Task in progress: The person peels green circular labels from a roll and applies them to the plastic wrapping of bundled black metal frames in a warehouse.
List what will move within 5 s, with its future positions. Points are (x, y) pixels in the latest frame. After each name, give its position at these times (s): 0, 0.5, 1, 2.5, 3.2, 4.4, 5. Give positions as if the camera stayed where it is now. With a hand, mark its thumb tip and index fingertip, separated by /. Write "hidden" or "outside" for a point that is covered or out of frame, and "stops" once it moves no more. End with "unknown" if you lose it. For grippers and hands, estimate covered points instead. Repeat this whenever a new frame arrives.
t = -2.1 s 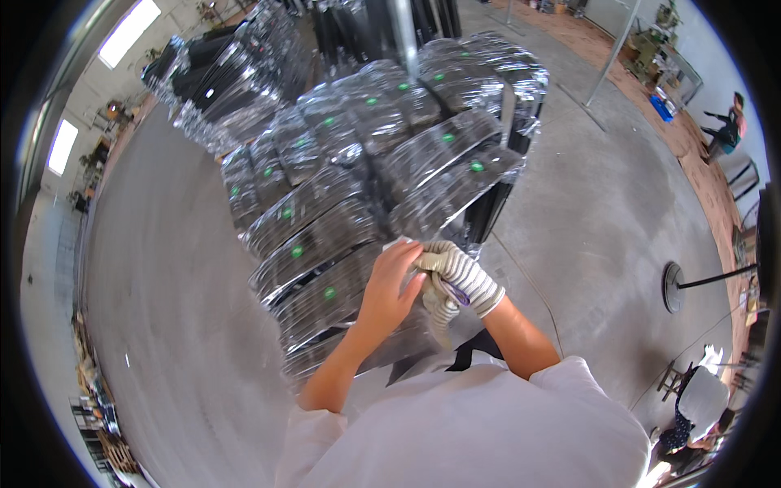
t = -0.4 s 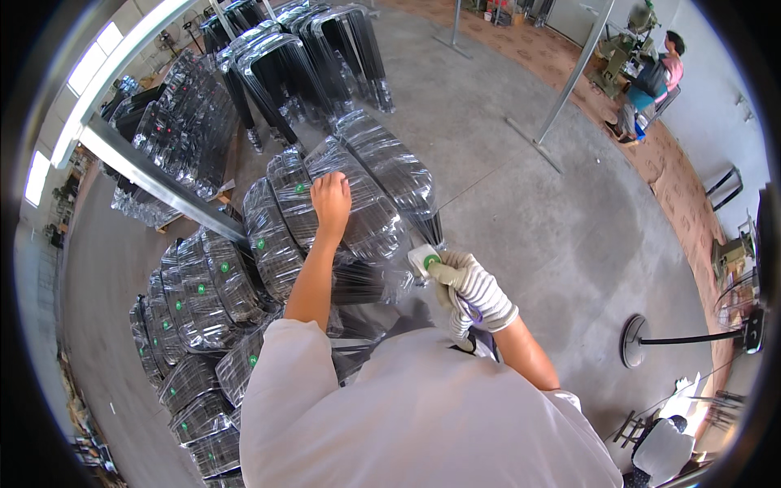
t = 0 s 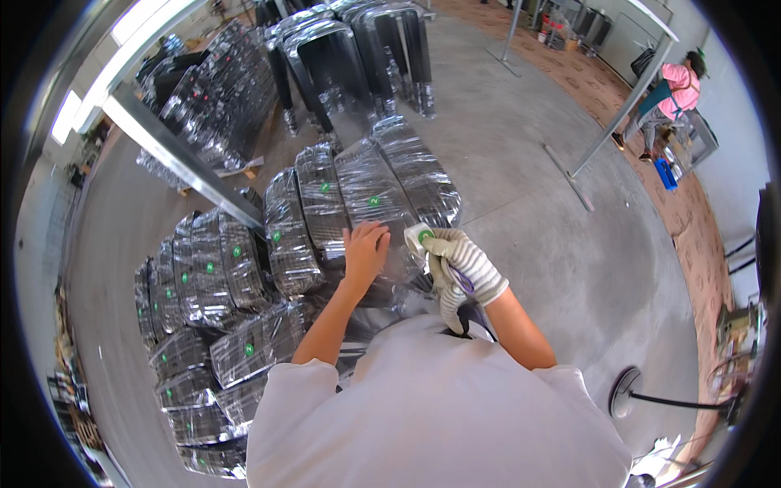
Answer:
roll of green labels: (419, 238) (409, 221) (430, 223) (442, 210) (472, 249) (655, 224) (697, 198)
white backing paper strip: hidden hidden hidden (443, 246) (459, 251) (645, 218) (696, 190)
loose striped work glove: (449, 290) (448, 269) (461, 269) (463, 263) (493, 299) (653, 259) (693, 217)
green circular label: (425, 237) (409, 217) (434, 220) (414, 169) (414, 169) hidden hidden
left hand: (387, 239)/(381, 224) (407, 228)/(404, 214) (425, 228)/(428, 214) (435, 247)/(440, 237) (479, 246)/(482, 244) (651, 216)/(651, 229) (698, 190)/(698, 192)
right hand: (426, 239)/(421, 249) (414, 227)/(412, 234) (432, 229)/(432, 237) (449, 217)/(445, 223) (479, 260)/(476, 264) (654, 229)/(650, 232) (695, 200)/(692, 198)

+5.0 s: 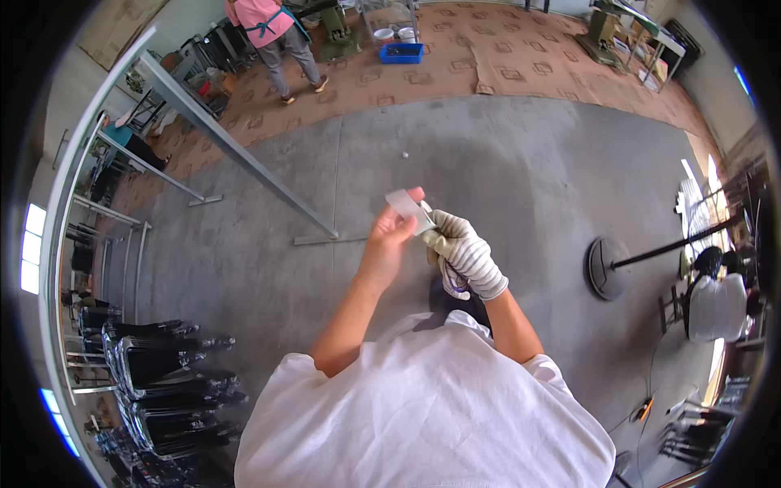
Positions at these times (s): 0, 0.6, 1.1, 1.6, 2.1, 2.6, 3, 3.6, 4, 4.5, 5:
roll of green labels: (426, 213) (454, 92) (468, 37) (449, 6) outside outside outside outside outside outside outside
white backing paper strip: (406, 207) (412, 71) (431, 33) (449, 1) outside outside outside outside outside (399, 9) hidden
loose striped work glove: (451, 276) (493, 96) (495, 34) (467, 4) outside outside outside outside outside outside outside
left hand: (409, 209)/(416, 195) (380, 61)/(379, 54) (401, 40)/(404, 43) outside outside outside outside outside outside (378, 10)/(378, 10) (390, 4)/(389, 4)
right hand: (425, 234)/(418, 227) (457, 78)/(460, 87) (469, 25)/(468, 31) outside outside outside outside outside outside outside outside

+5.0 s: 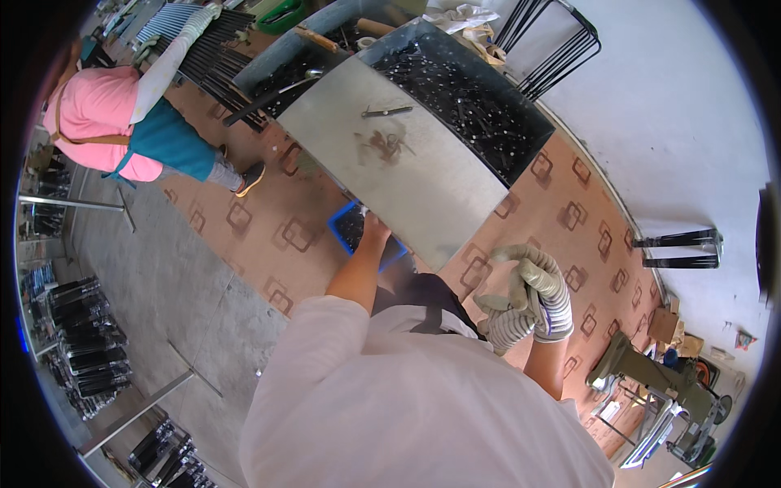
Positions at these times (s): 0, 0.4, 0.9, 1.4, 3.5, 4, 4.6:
loose striped work glove: (512, 320) (429, 286) (231, 306) (152, 314) hidden hidden hidden
left hand: (379, 200)/(383, 189) (357, 243)/(367, 236) (262, 314)/(259, 281) (171, 311)/(172, 296) unknown
right hand: (528, 263)/(500, 255) (411, 233)/(392, 234) (195, 270)/(193, 271) (130, 282)/(129, 287) unknown

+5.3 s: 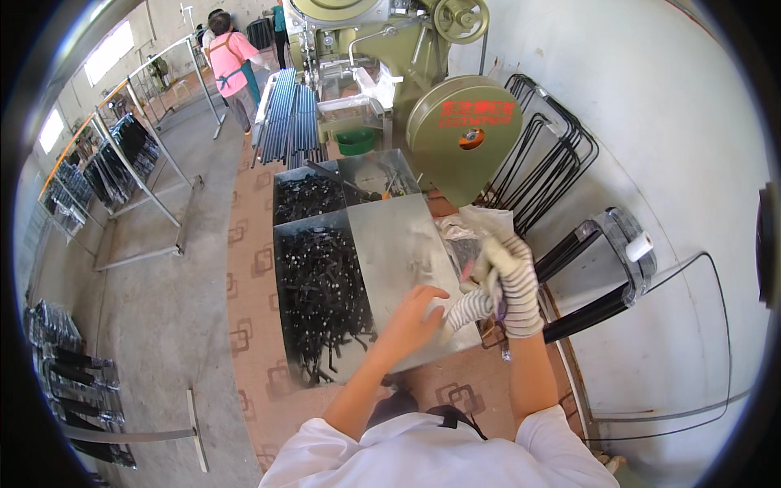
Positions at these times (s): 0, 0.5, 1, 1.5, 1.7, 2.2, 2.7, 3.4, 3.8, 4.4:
loose striped work glove: (473, 305) (443, 262) (456, 270) (436, 274) (416, 284) (425, 261) (435, 275) (412, 421) (381, 377) (247, 384)
left hand: (438, 311)/(442, 297) (406, 287)/(410, 274) (436, 310)/(425, 282) (427, 287)/(424, 269) (393, 286)/(397, 275) (390, 267)/(389, 264) (423, 288)/(407, 279) (422, 435)/(407, 419) outside/(402, 482) outside/(308, 486)
right hand: (487, 243)/(477, 223) (447, 215)/(435, 211) (468, 230)/(454, 223) (450, 237)/(437, 239) (429, 256)/(416, 255) (450, 248)/(437, 246) (462, 254)/(443, 248) (403, 423)/(377, 422) (378, 346)/(355, 364) (238, 367)/(232, 372)

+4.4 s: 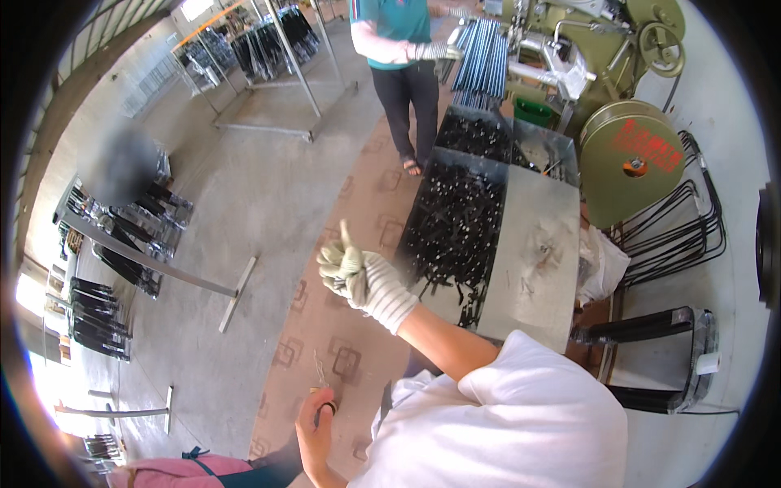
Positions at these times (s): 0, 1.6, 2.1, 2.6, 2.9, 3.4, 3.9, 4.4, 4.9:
loose striped work glove: (344, 268) (308, 154) (293, 188) (222, 289) (209, 364) (202, 434) (209, 440) (203, 431) (213, 442)
left hand: (328, 407)/(328, 393) (248, 187)/(256, 186) (275, 183)/(279, 186) (213, 271)/(218, 274) (196, 341)/(202, 345) (181, 407)/(191, 415) (179, 412)/(193, 426) (185, 408)/(191, 413) (188, 417)/(195, 424)
right hand: (346, 248)/(336, 250) (306, 147)/(309, 139) (297, 184)/(303, 173) (223, 287)/(245, 285) (211, 365)/(223, 362) (194, 434)/(225, 445) (200, 441)/(235, 452) (196, 434)/(232, 446) (206, 445)/(240, 456)

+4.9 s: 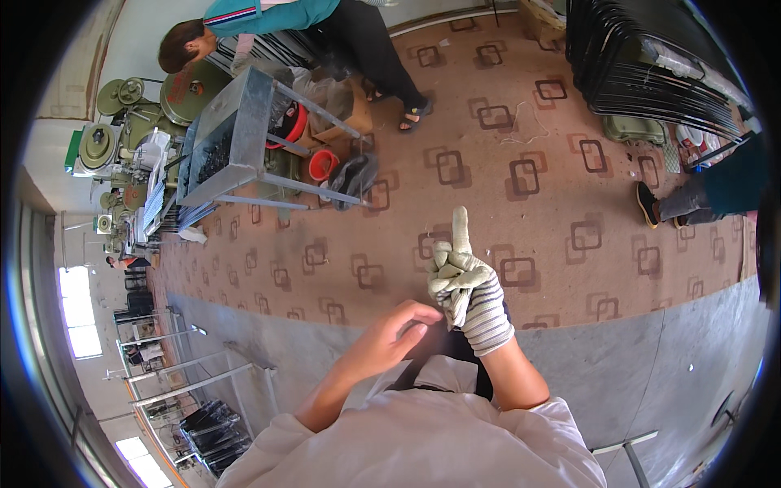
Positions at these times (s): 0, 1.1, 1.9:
loose striped work glove: (456, 273) (408, 277) (358, 239)
left hand: (424, 330)/(436, 316) (396, 331)/(407, 317) (328, 318)/(335, 302)
right hand: (458, 275)/(454, 219) (409, 277)/(405, 223) (341, 194)/(342, 207)

